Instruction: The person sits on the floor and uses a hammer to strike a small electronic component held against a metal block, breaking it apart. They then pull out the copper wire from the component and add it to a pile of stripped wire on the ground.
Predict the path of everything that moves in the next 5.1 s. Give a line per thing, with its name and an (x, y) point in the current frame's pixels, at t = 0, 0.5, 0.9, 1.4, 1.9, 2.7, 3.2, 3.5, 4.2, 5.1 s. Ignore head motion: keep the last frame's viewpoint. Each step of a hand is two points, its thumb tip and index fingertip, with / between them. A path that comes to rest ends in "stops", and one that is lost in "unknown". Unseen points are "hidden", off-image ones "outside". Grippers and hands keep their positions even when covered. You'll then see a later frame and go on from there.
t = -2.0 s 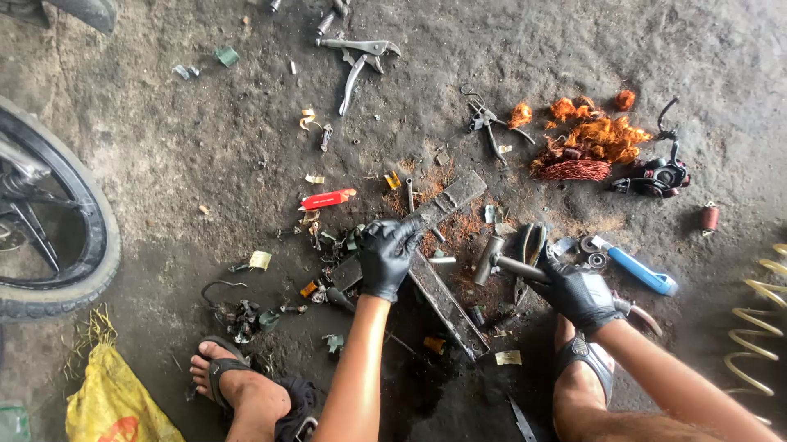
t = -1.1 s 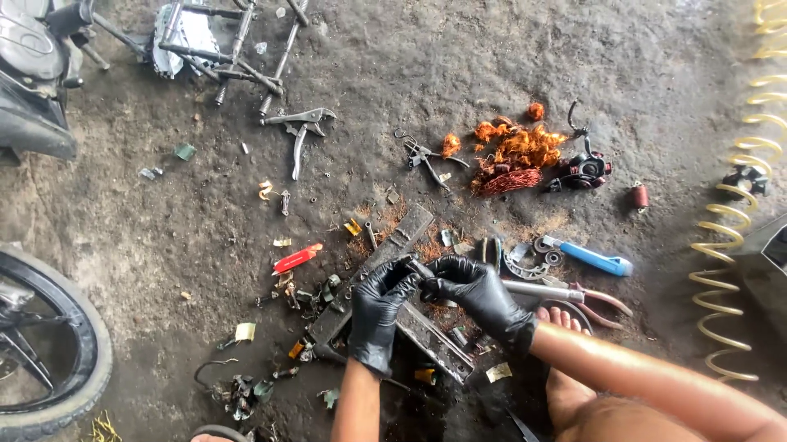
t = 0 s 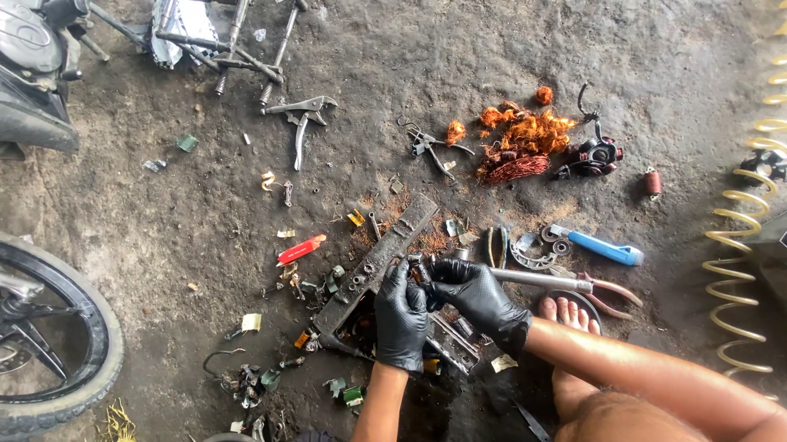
left hand: (419, 282)/(405, 258) (408, 279)/(411, 260) (419, 281)/(416, 266) (428, 283)/(427, 263) stops
right hand: (431, 286)/(425, 276) (432, 284)/(428, 284) (432, 283)/(424, 276) (434, 274)/(430, 279) (434, 276)/(423, 280) (437, 292)/(436, 283) (434, 292)/(430, 292) (433, 292)/(428, 292) (440, 286)/(430, 280) (433, 290)/(430, 256)

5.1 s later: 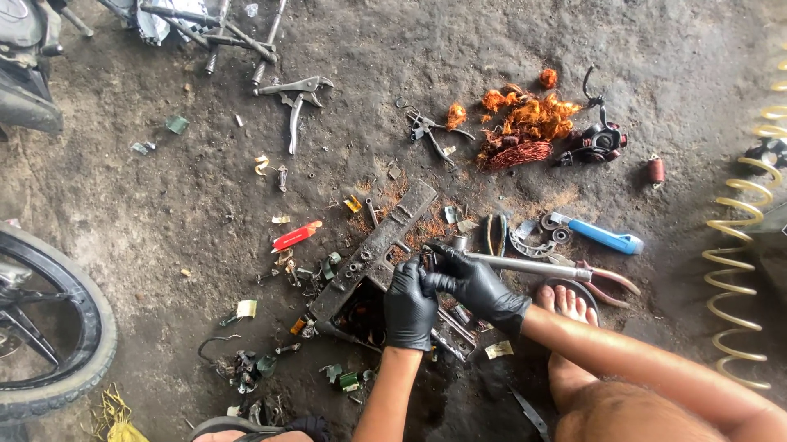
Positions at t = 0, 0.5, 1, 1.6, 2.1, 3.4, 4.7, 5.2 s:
left hand: (425, 272)/(420, 255) (425, 273)/(422, 258) (416, 269)/(422, 263) (422, 281)/(421, 266) (417, 273)/(416, 258) (419, 274)/(420, 257) (411, 273)/(406, 252) (405, 270)/(398, 250)
right hand: (430, 281)/(427, 247) (432, 255)/(424, 250) (438, 256)/(428, 254) (426, 256)/(427, 271) (432, 254)/(429, 265) (429, 292)/(420, 250) (431, 278)/(424, 253) (430, 260)/(427, 268)

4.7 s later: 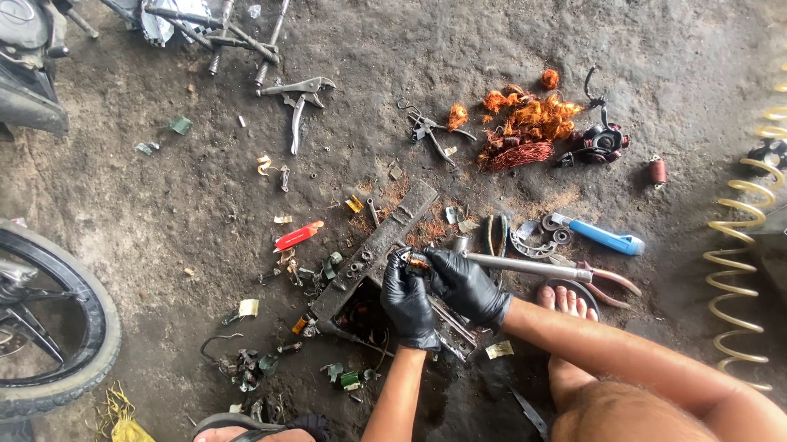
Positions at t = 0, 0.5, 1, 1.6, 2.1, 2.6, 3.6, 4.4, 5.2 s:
small copper-wound coil component: (417, 260) (419, 255) (425, 261) (432, 277) (450, 295) (442, 286) (439, 268) (450, 267) (432, 259)
small black cylindrical casing: hidden hidden hidden hidden hidden hidden (380, 263) hidden (232, 254)
left hand: (413, 271)/(408, 249) (408, 268)/(401, 248) (414, 270)/(412, 255) (425, 272)/(429, 252) (442, 306)/(436, 283) (419, 292)/(420, 281) (392, 271)/(380, 248) (396, 263)/(387, 249) (431, 273)/(426, 250)
right hand: (434, 276)/(427, 251) (433, 258)/(430, 265) (439, 252)/(434, 269) (438, 267)/(439, 279) (443, 283)/(446, 289) (445, 272)/(445, 277) (448, 264)/(440, 261) (464, 253)/(447, 256) (452, 249)/(428, 248)

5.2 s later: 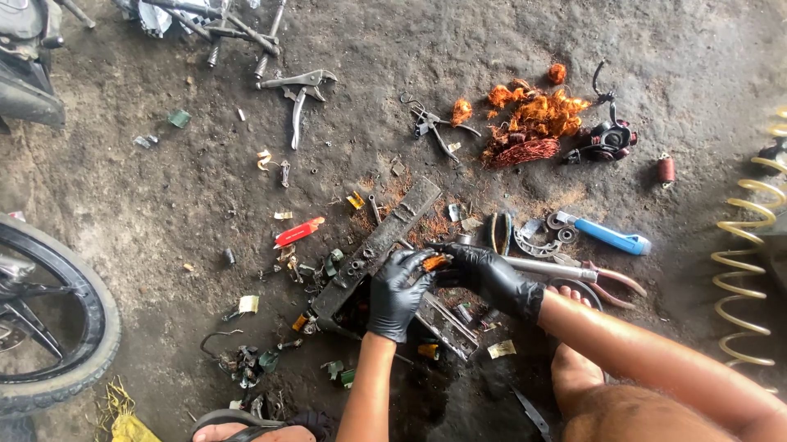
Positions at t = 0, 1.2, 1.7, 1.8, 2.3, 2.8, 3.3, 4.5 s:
steel hammer: (530, 265) (530, 265) (530, 265) (530, 265) (530, 265) (530, 265) (516, 267) (515, 276)
small copper-wound coil component: (434, 262) (416, 261) (419, 263) (416, 262) (379, 248) stops
short steel pin: (435, 255) (435, 255) (435, 255) (435, 255) (435, 255) (435, 255) (435, 255) (477, 276)
left hand: (434, 275)/(428, 252) (417, 271)/(407, 252) (419, 275)/(412, 258) (417, 274)/(410, 257) (378, 259)/(367, 245) (385, 257)/(364, 238) (403, 268)/(404, 266) (474, 276)/(474, 269)
right hand: (455, 251)/(430, 250) (432, 262)/(425, 263) (437, 267)/(430, 268) (430, 269)/(431, 274) (462, 270)/(455, 272) (464, 271)/(460, 275) (493, 269)/(493, 255) (490, 266)/(492, 270)

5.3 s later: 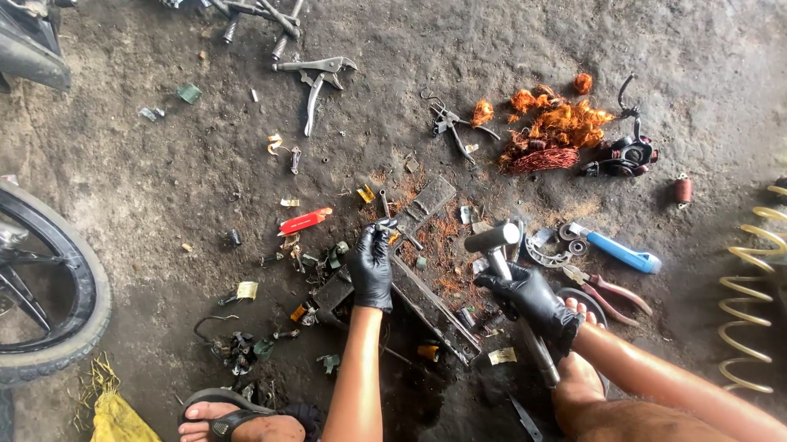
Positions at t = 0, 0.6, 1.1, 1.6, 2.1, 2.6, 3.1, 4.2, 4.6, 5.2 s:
steel hammer: (514, 295) (507, 296) (478, 266) (440, 254) (436, 256) (435, 259) (430, 251) (440, 255) (442, 249) (435, 237)
left hand: (384, 231)/(387, 225) (387, 234)/(390, 226) (388, 235)/(387, 223) (386, 240)/(385, 231) (387, 241)/(387, 235) (386, 250)/(387, 244) (388, 244)/(388, 236) stops
right hand: (481, 281)/(486, 290) (475, 285)/(478, 290) (451, 256)/(448, 274) (426, 264)/(428, 251) (428, 265)/(430, 252) (428, 267)/(431, 255) (423, 260)/(425, 253) (433, 261)/(436, 255) (430, 255)/(437, 246) (426, 250)/(433, 243)

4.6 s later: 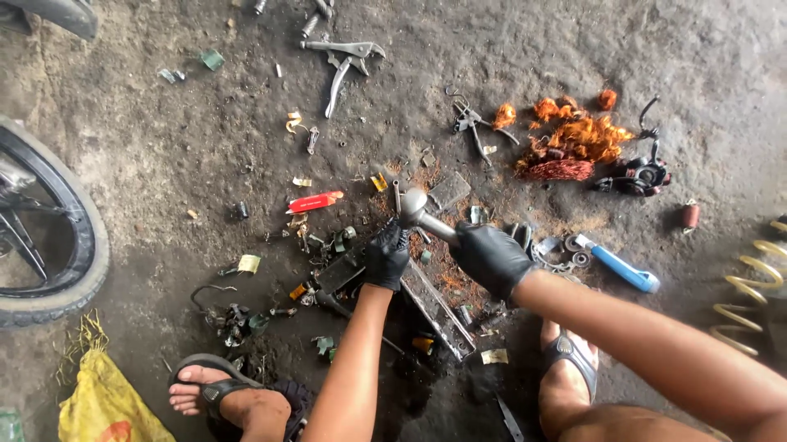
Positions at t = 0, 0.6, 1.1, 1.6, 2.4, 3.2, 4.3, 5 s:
steel hammer: (462, 242) (458, 229) (476, 254) (462, 258) (462, 252) (484, 259) (459, 249) (460, 251)
right hand: (448, 247)/(454, 239) (446, 242)/(453, 235) (461, 252)/(459, 237) (441, 260)/(445, 247) (444, 252)/(446, 232) (474, 261)/(476, 254) (442, 252)/(450, 245) (443, 253)/(450, 248)

